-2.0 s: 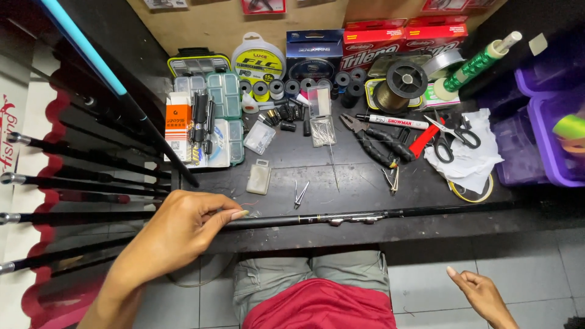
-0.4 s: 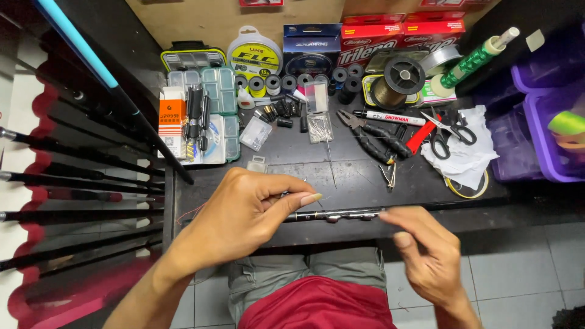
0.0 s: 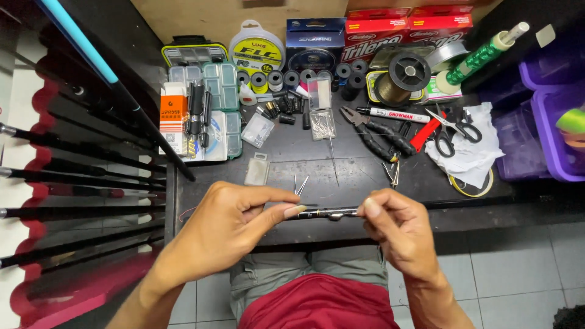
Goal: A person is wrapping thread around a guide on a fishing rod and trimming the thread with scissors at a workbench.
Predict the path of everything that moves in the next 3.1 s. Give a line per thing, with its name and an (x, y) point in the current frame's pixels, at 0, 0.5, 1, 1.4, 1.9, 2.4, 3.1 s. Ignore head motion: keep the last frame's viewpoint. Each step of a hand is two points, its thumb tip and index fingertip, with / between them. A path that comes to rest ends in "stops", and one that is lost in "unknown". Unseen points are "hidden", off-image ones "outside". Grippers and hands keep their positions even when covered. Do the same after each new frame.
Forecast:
thin black thread: (331, 209) (383, 192) (337, 199) (338, 221) (343, 217) (342, 240) (361, 243)
right hand: (370, 205)/(362, 216) (440, 171)/(431, 183) (370, 182)/(362, 189) (353, 212)/(351, 223) (356, 207)/(365, 217) (401, 234)/(403, 242) (488, 257)/(486, 267)

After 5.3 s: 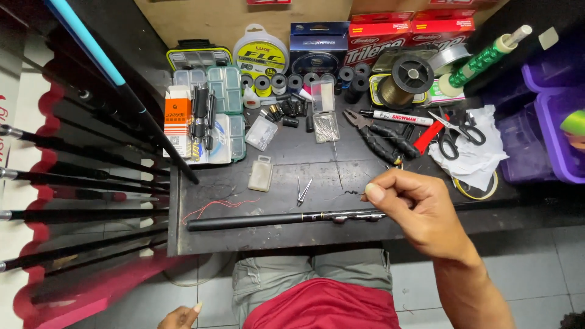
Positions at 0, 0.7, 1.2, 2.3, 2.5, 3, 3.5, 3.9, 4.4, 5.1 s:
thin black thread: (347, 208) (371, 210) (362, 205) (327, 211) (335, 212) (368, 224) (342, 206) (350, 206) (375, 196) (371, 234)
right hand: (372, 191)/(369, 205) (376, 200)/(376, 216) (394, 191)/(392, 203) (360, 212)/(326, 192) (358, 210)/(352, 224) (446, 210)/(435, 220) (389, 227)/(368, 188) (384, 198)/(378, 212) (429, 164)/(419, 180) (386, 217)/(383, 231)

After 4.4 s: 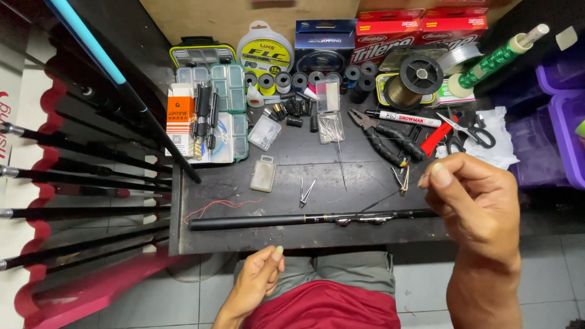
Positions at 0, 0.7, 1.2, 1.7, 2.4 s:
thin black thread: (379, 201) (374, 244) (384, 222) (395, 216) (344, 205)
left hand: (280, 251)/(279, 272) (363, 260)/(372, 247) (330, 229)/(335, 234) (288, 206)/(281, 215) (334, 122)/(317, 143)
right hand: (436, 171)/(425, 186) (390, 227)/(387, 240) (434, 207)/(425, 220) (512, 225)/(497, 229) (341, 308)/(357, 321)

